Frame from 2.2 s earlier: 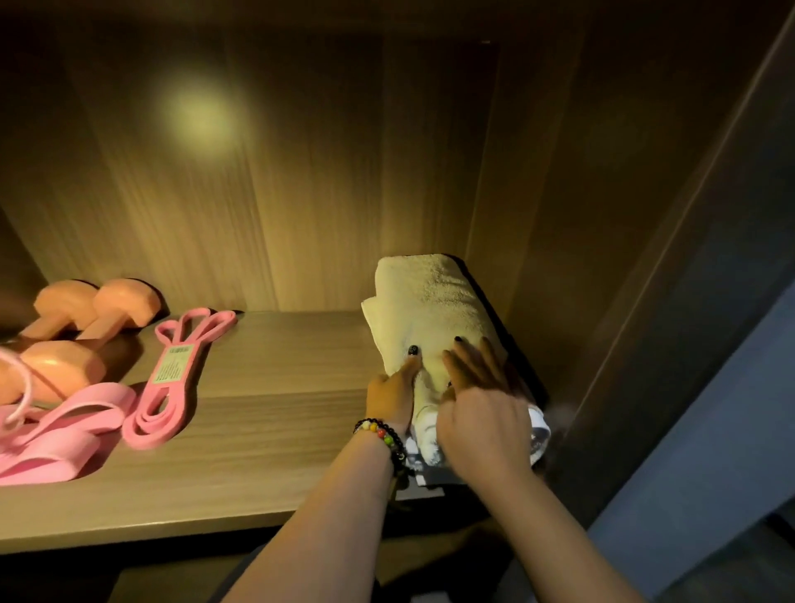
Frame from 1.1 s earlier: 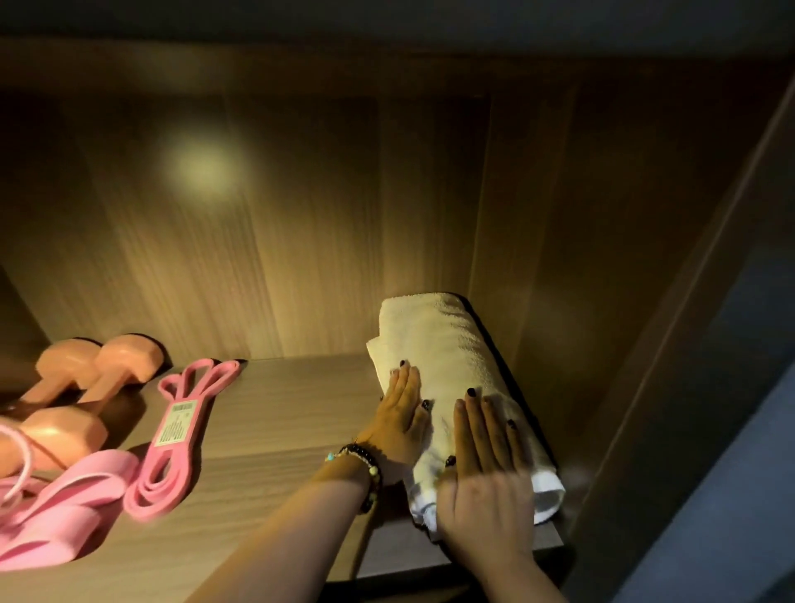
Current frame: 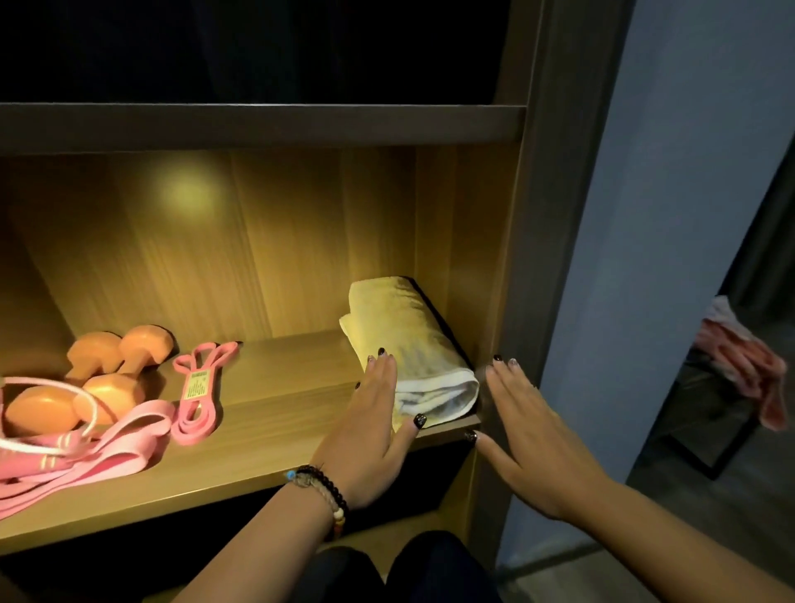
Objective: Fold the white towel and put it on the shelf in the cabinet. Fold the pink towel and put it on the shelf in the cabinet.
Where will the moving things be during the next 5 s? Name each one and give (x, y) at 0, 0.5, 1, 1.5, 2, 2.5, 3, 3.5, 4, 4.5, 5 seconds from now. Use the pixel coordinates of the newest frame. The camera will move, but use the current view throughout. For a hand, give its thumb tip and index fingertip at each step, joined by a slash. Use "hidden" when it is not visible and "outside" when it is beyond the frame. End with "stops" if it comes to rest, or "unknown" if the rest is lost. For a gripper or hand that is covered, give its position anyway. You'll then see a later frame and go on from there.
pink towel: (748, 367) (748, 367) (748, 367) (748, 367) (748, 367) (748, 367) (748, 367) (641, 336) (702, 279) (757, 175) outside
left hand: (416, 414)/(390, 349) (464, 328)/(450, 282) (587, 228)/(565, 183) outside outside outside/(794, 225) (772, 271)/(725, 265) (677, 308)/(652, 326) (698, 236)/(693, 236) (770, 101)/(758, 110) outside
right hand: (470, 429)/(489, 358) (502, 354)/(538, 299) (604, 249)/(654, 199) outside outside outside outside outside/(784, 267) (788, 259)/(754, 253) (775, 183)/(734, 194) outside

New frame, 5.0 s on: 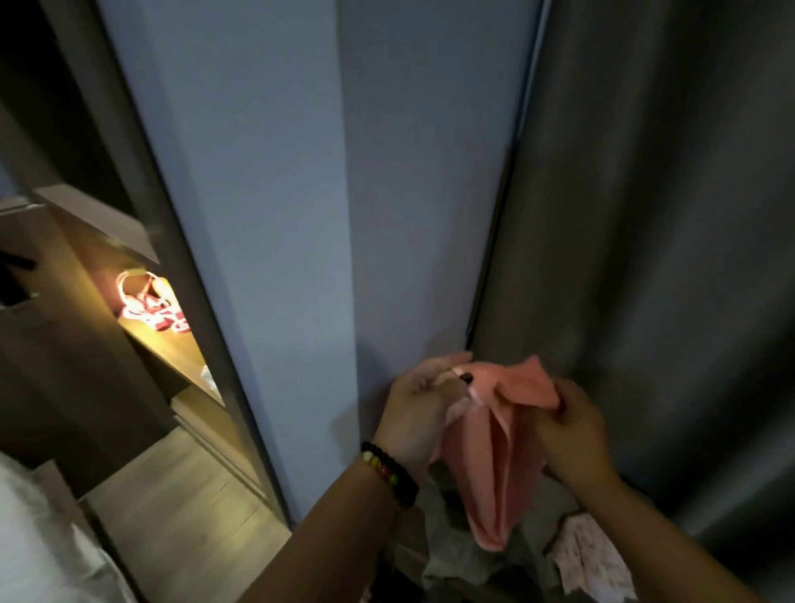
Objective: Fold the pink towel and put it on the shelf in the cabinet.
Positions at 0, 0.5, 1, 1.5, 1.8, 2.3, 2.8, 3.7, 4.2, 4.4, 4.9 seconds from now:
pink towel: (494, 441) (465, 447) (501, 434) (504, 471) (400, 503) (227, 514) (118, 476) (107, 395) (112, 343) (110, 325) (133, 365)
left hand: (471, 389)/(475, 356) (446, 361)/(444, 375) (480, 362)/(465, 373) (428, 427)/(434, 434) (350, 434)/(366, 429) (183, 449)/(197, 442) (118, 448)/(121, 441) (66, 350)/(87, 355) (103, 299)/(110, 301) (116, 285)/(121, 291) (149, 332)/(150, 338)
right hand: (527, 399)/(524, 385) (497, 376)/(514, 324) (566, 382)/(547, 383) (555, 408)/(537, 409) (411, 469)/(402, 460) (243, 452)/(247, 459) (121, 429)/(105, 421) (125, 365)/(125, 362) (176, 341)/(186, 336) (184, 320)/(193, 315) (187, 361)/(191, 354)

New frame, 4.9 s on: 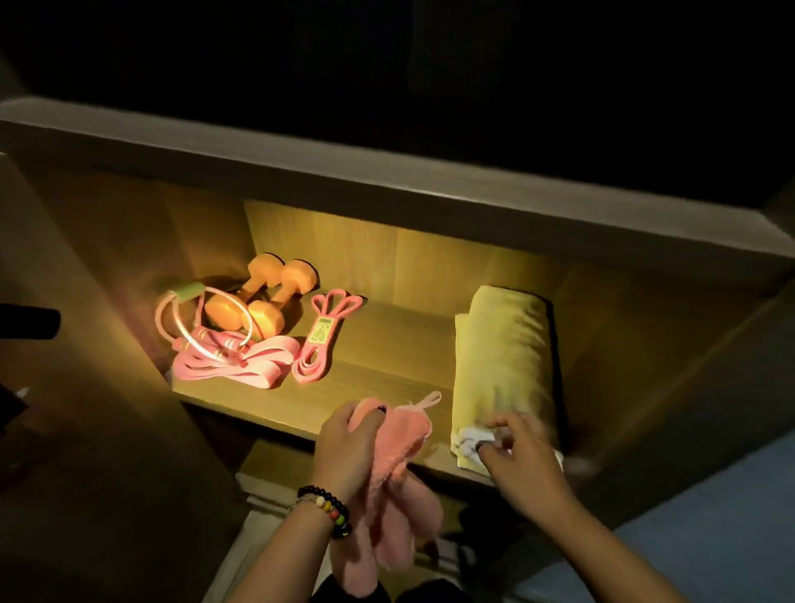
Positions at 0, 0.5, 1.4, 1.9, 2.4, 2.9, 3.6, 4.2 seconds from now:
rolled white towel: (503, 370) (503, 370) (508, 379) (513, 405) (500, 433) stops
pink towel: (391, 487) outside (438, 484) (453, 517) outside outside outside outside
left hand: (381, 407)/(384, 418) (355, 515)/(371, 517) (466, 389)/(479, 395) (472, 431)/(481, 444) (463, 588)/(468, 602) (422, 568)/(428, 584) (418, 578)/(424, 570) (445, 585)/(443, 579)
right hand: (482, 443)/(481, 425) (461, 562)/(467, 534) (493, 442)/(491, 419) (488, 477)/(510, 417) outside/(466, 580) outside (523, 576)/(528, 584) (523, 589)/(536, 578)

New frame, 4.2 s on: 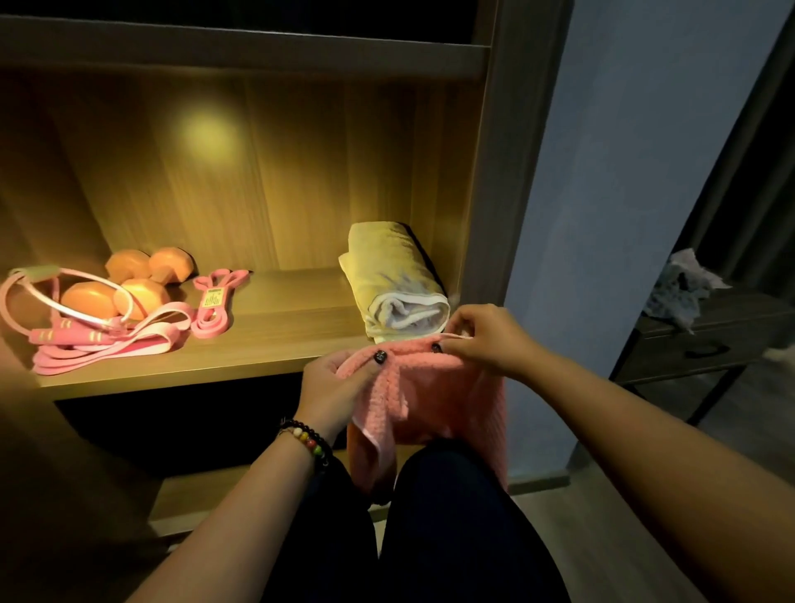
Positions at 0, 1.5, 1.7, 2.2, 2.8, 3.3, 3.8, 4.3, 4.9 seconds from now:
pink towel: (429, 400) (409, 401) (403, 400) (368, 407) (356, 426) (367, 422) (369, 423) (310, 344) (315, 365)
left hand: (384, 360)/(381, 358) (395, 354)/(398, 356) (367, 340)/(375, 341) (316, 349)/(317, 349) (315, 377)/(301, 349) (329, 372)/(346, 357) (342, 352)/(356, 343) (278, 230)/(285, 231) (207, 303)/(208, 291)
right hand: (439, 344)/(446, 336) (403, 316)/(396, 305) (417, 328)/(402, 312) (432, 362)/(423, 365) (355, 377)/(347, 345) (355, 355)/(353, 347) (360, 346)/(364, 343) (380, 408)/(372, 408) (443, 308)/(443, 312)

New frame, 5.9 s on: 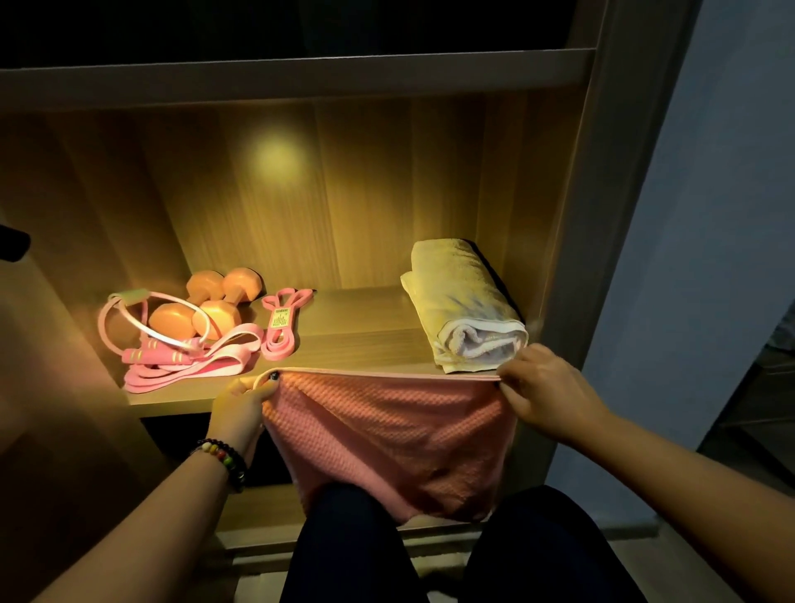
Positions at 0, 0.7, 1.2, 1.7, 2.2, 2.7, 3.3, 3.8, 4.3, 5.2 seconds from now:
pink towel: (391, 438) (368, 448) (406, 437) (419, 461) (429, 462) (455, 490) (451, 470) (414, 419) (392, 359) (373, 401)
left hand: (276, 382)/(276, 384) (268, 381)/(260, 381) (329, 364)/(317, 374) (382, 374)/(382, 365) (403, 396)/(398, 367) (431, 398)/(425, 370) (420, 398)/(424, 373) (358, 361)/(390, 343) (332, 290)/(340, 277) (278, 329)/(283, 326)
right hand: (500, 388)/(498, 382) (498, 433)/(496, 432) (501, 389)/(500, 380) (459, 441)/(429, 414) (455, 416)/(441, 420) (439, 393)/(441, 388) (447, 420)/(450, 422) (470, 364)/(483, 346) (439, 282)/(447, 280) (410, 303)/(410, 293)

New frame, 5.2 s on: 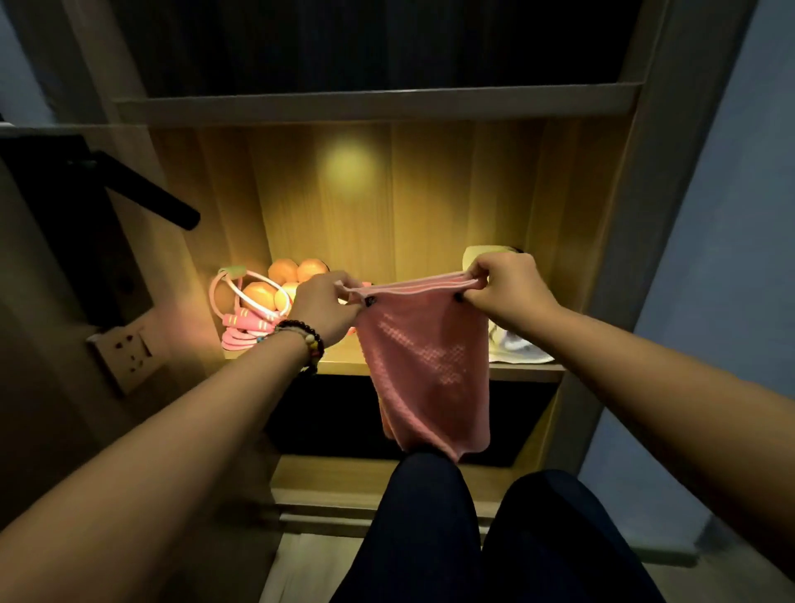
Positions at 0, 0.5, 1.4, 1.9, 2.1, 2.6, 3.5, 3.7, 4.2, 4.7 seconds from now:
pink towel: (429, 363) (415, 393) (416, 526) (415, 524) (414, 520) (415, 502) (409, 492) (408, 492) (411, 490) (416, 478)
left hand: (360, 298)/(363, 296) (354, 366)/(358, 360) (365, 533)/(350, 556) (369, 565)/(395, 555) (384, 593)/(399, 539) (385, 520)/(378, 510) (396, 519)/(396, 500) (394, 546)/(395, 501) (399, 495)/(399, 502) (398, 488)/(399, 480)
right hand: (465, 287)/(465, 280) (478, 370)/(487, 363) (472, 552)/(474, 555) (449, 597)/(435, 579) outside/(433, 568) (456, 513)/(442, 515) (432, 553)/(429, 509) (430, 530)/(424, 511) (435, 493)/(422, 488) (427, 512)/(415, 467)

